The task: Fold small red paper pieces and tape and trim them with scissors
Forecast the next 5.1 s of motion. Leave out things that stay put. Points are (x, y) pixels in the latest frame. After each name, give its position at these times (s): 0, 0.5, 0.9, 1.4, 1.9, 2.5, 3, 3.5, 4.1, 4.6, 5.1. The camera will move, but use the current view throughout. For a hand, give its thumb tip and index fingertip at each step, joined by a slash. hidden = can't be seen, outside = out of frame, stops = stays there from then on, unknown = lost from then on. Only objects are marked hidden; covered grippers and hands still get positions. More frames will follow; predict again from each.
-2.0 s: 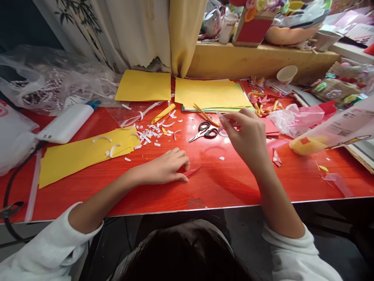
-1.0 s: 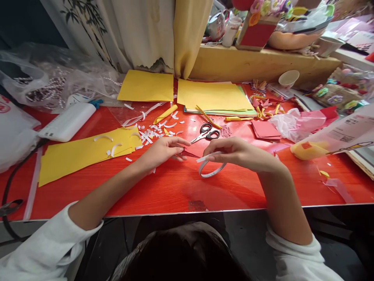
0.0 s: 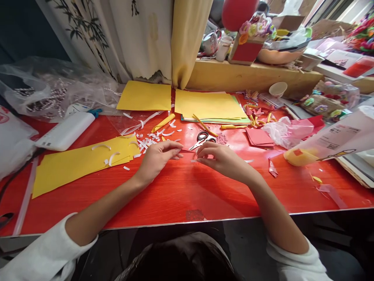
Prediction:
left hand: (182, 149)/(184, 147) (189, 157)/(191, 152) (189, 157)/(193, 151) (190, 160)/(193, 153) (188, 159)/(193, 153) (186, 158)/(191, 153) (185, 157)/(191, 153) (185, 157)/(190, 151) (188, 159)/(193, 153) stops
right hand: (199, 158)/(199, 162) (189, 157)/(189, 162) (190, 153)/(191, 159) (190, 154)/(191, 160) (190, 155)/(192, 159) (189, 156)/(191, 159) (190, 158)/(190, 159) (194, 153)/(193, 156) (190, 155)/(191, 160) stops

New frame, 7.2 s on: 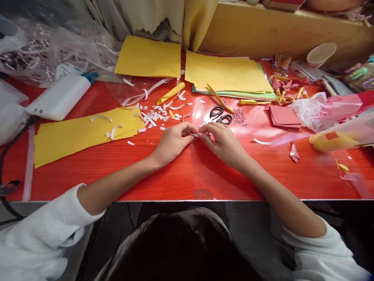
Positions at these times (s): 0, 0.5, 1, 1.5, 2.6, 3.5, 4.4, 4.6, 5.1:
thin roll of white tape: hidden (217, 143) (236, 151) (213, 164) (216, 161) stops
left hand: (196, 137)/(199, 134) (199, 137)/(197, 134) (195, 132)/(199, 128) (200, 137)/(204, 133) (197, 145)/(206, 134) (199, 138)/(204, 137) (198, 141)/(204, 140) (197, 141)/(203, 140) (200, 140)/(203, 135)
right hand: (201, 134)/(199, 138) (204, 126)/(204, 136) (212, 131)/(209, 138) (199, 136)/(202, 142) (197, 139)/(201, 143) (198, 139)/(201, 144) (202, 140)/(202, 145) (201, 141)/(203, 146) (198, 139)/(202, 146)

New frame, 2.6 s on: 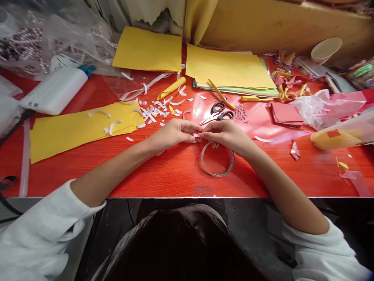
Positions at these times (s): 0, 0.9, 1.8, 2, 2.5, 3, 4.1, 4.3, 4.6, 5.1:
thin roll of white tape: (217, 158) (217, 159) (217, 158) (218, 158) (219, 157) (220, 157) (232, 157) (231, 155) (230, 151) (230, 148)
left hand: (198, 141)/(207, 130) (200, 135)/(205, 133) (198, 137)/(205, 136) (197, 137)/(204, 136) (201, 136)/(204, 132) (203, 136)/(202, 131) (201, 136)/(200, 132) (200, 136)/(201, 132) (197, 132)/(203, 128) (199, 132)/(203, 127)
right hand: (198, 135)/(201, 139) (198, 136)/(201, 140) (203, 137)/(203, 142) (202, 137)/(203, 142) (199, 135)/(202, 142) (199, 135)/(201, 144) (202, 137)/(218, 143) (205, 137)/(215, 141) (211, 133)/(214, 139) (209, 132)/(213, 139)

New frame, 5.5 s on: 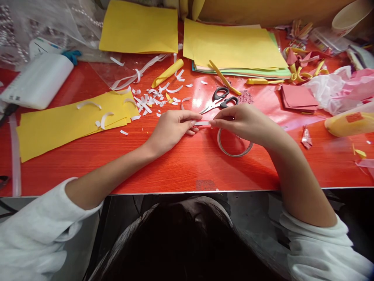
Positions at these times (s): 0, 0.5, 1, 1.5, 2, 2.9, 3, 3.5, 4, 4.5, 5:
thin roll of white tape: (235, 139) (236, 139) (234, 140) (234, 142) (242, 141) (239, 132) (239, 132) (240, 130) stops
right hand: (211, 123)/(217, 132) (211, 122)/(219, 132) (209, 121)/(220, 130) (210, 125)/(219, 132) (217, 126)/(219, 122) (216, 118)/(220, 125) stops

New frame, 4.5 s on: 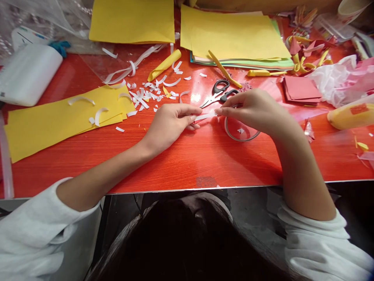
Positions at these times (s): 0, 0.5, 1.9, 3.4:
small folded red paper piece: (202, 119) (203, 118) (193, 80) hidden
thin roll of white tape: (242, 125) (243, 125) (236, 80) (196, 129)
black-handled scissors: (219, 94) (219, 94) (219, 94) (221, 105)
left hand: (198, 117)/(205, 113) (198, 118)/(204, 113) (184, 77)/(182, 67) unknown
right hand: (217, 112)/(221, 118) (217, 112)/(220, 118) (251, 73)/(236, 66) (225, 108)/(225, 99)

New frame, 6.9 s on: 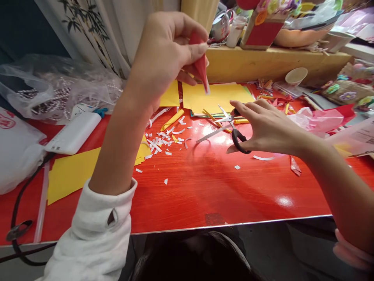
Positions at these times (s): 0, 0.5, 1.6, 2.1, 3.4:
small folded red paper piece: (199, 61) (207, 96) (224, 99) (247, 109) (249, 124)
thin roll of white tape: (209, 137) (209, 150) stops
black-handled scissors: (233, 123) (268, 103) (244, 139) (264, 130) (267, 130)
left hand: (209, 57)/(216, 46) (215, 103)/(220, 93) (220, 98)/(218, 93) (241, 109)/(239, 111) (257, 131)/(246, 138)
right hand: (228, 144)/(226, 103) (264, 115)/(248, 104) (233, 146)/(227, 142) (256, 135)/(239, 133) (263, 141)/(246, 138)

